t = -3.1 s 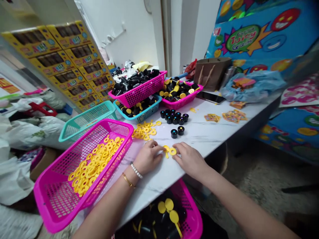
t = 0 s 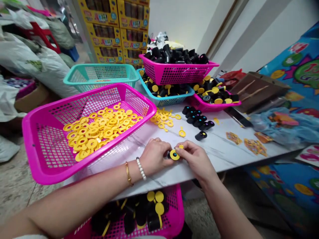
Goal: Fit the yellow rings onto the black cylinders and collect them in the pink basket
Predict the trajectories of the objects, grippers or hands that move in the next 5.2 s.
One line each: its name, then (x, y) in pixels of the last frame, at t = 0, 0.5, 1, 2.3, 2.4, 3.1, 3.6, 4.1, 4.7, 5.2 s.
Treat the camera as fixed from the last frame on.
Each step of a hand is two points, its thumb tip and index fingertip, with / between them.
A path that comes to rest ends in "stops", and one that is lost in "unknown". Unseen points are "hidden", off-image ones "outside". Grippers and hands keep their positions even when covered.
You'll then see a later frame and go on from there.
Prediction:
black cylinder: (170, 155) (172, 154) (174, 156) (159, 203) hidden hidden hidden hidden hidden hidden
black cylinder: (201, 135) (201, 135) (201, 135) (201, 135) (201, 135) (201, 136) (177, 149) (183, 153) (179, 151) (184, 156)
yellow ring with cap: (175, 155) (176, 154) (176, 156) (164, 200) (165, 197) hidden hidden hidden hidden hidden
yellow ring with cap: (182, 133) (182, 133) (182, 133) (179, 133) (184, 139) (210, 155) (182, 150) stops
left hand: (177, 161)/(169, 157) (177, 161)/(171, 157) (177, 154)/(176, 154) (159, 221)/(171, 200) (169, 215)/(176, 193) (202, 142)/(202, 135) (184, 158)/(179, 152) (188, 149)/(180, 154) (183, 159)/(181, 157) (188, 152)/(186, 159)
right hand: (175, 149)/(179, 151) (176, 148)/(181, 151) (177, 148)/(180, 151) (182, 138)/(184, 136) (188, 146)/(188, 144) (210, 154)/(210, 149) (184, 145)/(184, 147) (183, 145)/(186, 148) (184, 145)/(189, 149) (186, 147)/(190, 152)

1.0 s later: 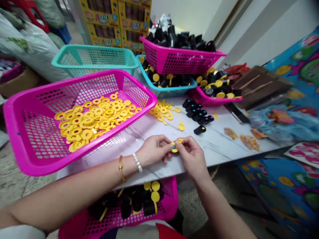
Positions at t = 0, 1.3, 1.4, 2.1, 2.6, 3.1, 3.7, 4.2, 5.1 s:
black cylinder: (172, 148) (154, 192) hidden hidden hidden hidden hidden hidden hidden
black cylinder: (200, 130) (200, 130) (200, 130) (200, 129) (175, 141) (181, 145) (177, 143) (182, 148) (178, 144)
yellow ring with cap: (174, 147) (160, 189) (161, 186) hidden hidden hidden hidden hidden hidden
yellow ring with cap: (181, 127) (178, 125) (183, 131) (207, 148) (180, 142) (183, 144) stops
left hand: (176, 146)/(174, 146) (155, 208)/(167, 189) (165, 204)/(172, 183) (201, 135)/(201, 128) (182, 150)/(177, 144) (187, 141)/(178, 146) (181, 151)/(179, 148) (187, 145)/(184, 151) (185, 151)/(182, 145)
right hand: (176, 140)/(179, 143) (180, 130)/(182, 129) (186, 138)/(186, 136) (208, 147)/(208, 142) (183, 137)/(182, 139) (182, 137)/(185, 140) (183, 137)/(187, 142) (185, 139)/(188, 144) (181, 143)/(186, 144)

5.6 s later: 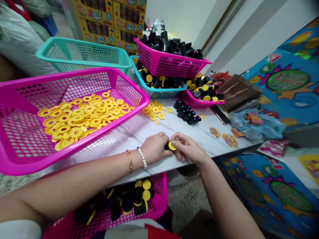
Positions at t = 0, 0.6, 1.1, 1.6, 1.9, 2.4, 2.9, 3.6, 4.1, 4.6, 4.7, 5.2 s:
black cylinder: (168, 145) (163, 186) hidden hidden hidden hidden hidden hidden hidden hidden hidden hidden
yellow ring with cap: (172, 145) (164, 182) hidden hidden hidden hidden hidden hidden hidden hidden hidden hidden
black cylinder: hidden hidden hidden (187, 118) (187, 118) (168, 135) (151, 128) (150, 136) (146, 135) (151, 138) (151, 139) (149, 140)
black cylinder: hidden hidden (197, 118) (187, 128) (186, 128) (180, 128) stops
left hand: (173, 152)/(168, 145) (167, 168)/(168, 157) (169, 153)/(168, 152) (166, 137)/(166, 137) (169, 129)/(167, 117) (158, 140)/(159, 134) (150, 137)/(153, 132) (160, 145)/(158, 142) (159, 143)/(157, 142) (161, 146)/(159, 140) (159, 144)/(160, 141) (162, 149)/(159, 144)
right hand: (174, 137)/(173, 140) (164, 191)/(166, 185) (197, 122)/(204, 115) (184, 126)/(186, 124) (184, 131)/(184, 122) (178, 129)/(179, 120) (164, 136)/(163, 134) (159, 136)/(159, 135) (156, 135)/(160, 137) (161, 135)/(162, 136) (166, 136)/(163, 138) (156, 136)/(158, 136)

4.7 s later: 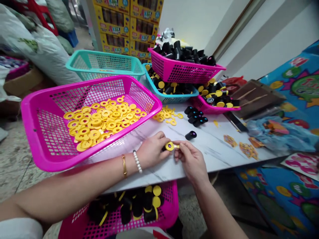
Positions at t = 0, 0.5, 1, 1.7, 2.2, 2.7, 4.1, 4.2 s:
black cylinder: (166, 147) (165, 148) (162, 154) hidden hidden hidden hidden hidden
black cylinder: (191, 135) (191, 135) (191, 135) (191, 135) (169, 140) (164, 144) (165, 147) (168, 147)
yellow ring with cap: (170, 146) (168, 148) (167, 151) (172, 196) hidden hidden hidden hidden
yellow ring with cap: hidden hidden hidden hidden (175, 121) (176, 131) (166, 145) (169, 145)
left hand: (171, 152)/(171, 148) (174, 156)/(170, 151) (174, 156)/(166, 149) (172, 164)/(172, 152) (170, 147)/(170, 133) (168, 150)/(169, 143) (173, 149)/(166, 150) (172, 143)/(167, 149)
right hand: (178, 144)/(175, 145) (168, 143)/(169, 143) (166, 148)/(170, 148) (191, 179)/(190, 169) (176, 134)/(171, 136) (175, 133)/(175, 130) (167, 141)/(174, 141) (168, 140)/(174, 141)

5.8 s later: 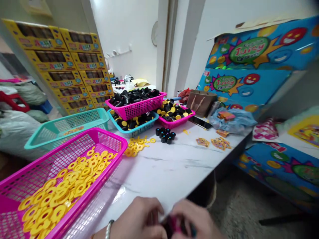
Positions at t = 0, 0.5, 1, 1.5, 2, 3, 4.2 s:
bunch of black cylinders: (165, 135) (167, 135) (168, 134) (169, 156) (168, 162) stops
black cylinder: hidden hidden hidden hidden hidden (162, 147) (150, 202)
left hand: (163, 235)/(163, 218) (172, 146)/(159, 124) (174, 140)/(166, 126) (179, 164)/(166, 141) (156, 145)/(157, 145) (140, 184)/(138, 173) (155, 213)/(153, 199)

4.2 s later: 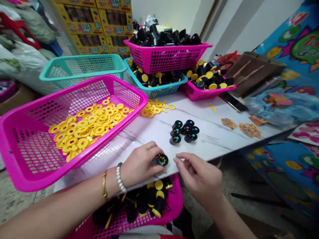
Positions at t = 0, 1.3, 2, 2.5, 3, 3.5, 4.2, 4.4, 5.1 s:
black cylinder: (161, 160) (156, 162) (156, 164) (154, 165) (156, 167) (154, 163) (151, 163) (151, 163) (157, 161)
yellow ring with cap: hidden (163, 162) (161, 168) (158, 165) (159, 165) (157, 164) (156, 163) (156, 162) (173, 167)
left hand: (166, 170)/(165, 158) (157, 171)/(155, 159) (161, 175)/(158, 165) (162, 176)/(157, 168) (160, 180)/(160, 169) (161, 172)/(155, 164) (159, 172)/(156, 165) (159, 174)/(158, 167) (161, 172)/(155, 161)
right hand: (177, 158)/(176, 156) (163, 162)/(159, 158) (161, 161)/(168, 165) (158, 160)/(166, 162) (161, 157)/(166, 161) (158, 156)/(163, 160) (156, 155)/(163, 159) (156, 155)/(162, 159) (172, 159)/(172, 158)

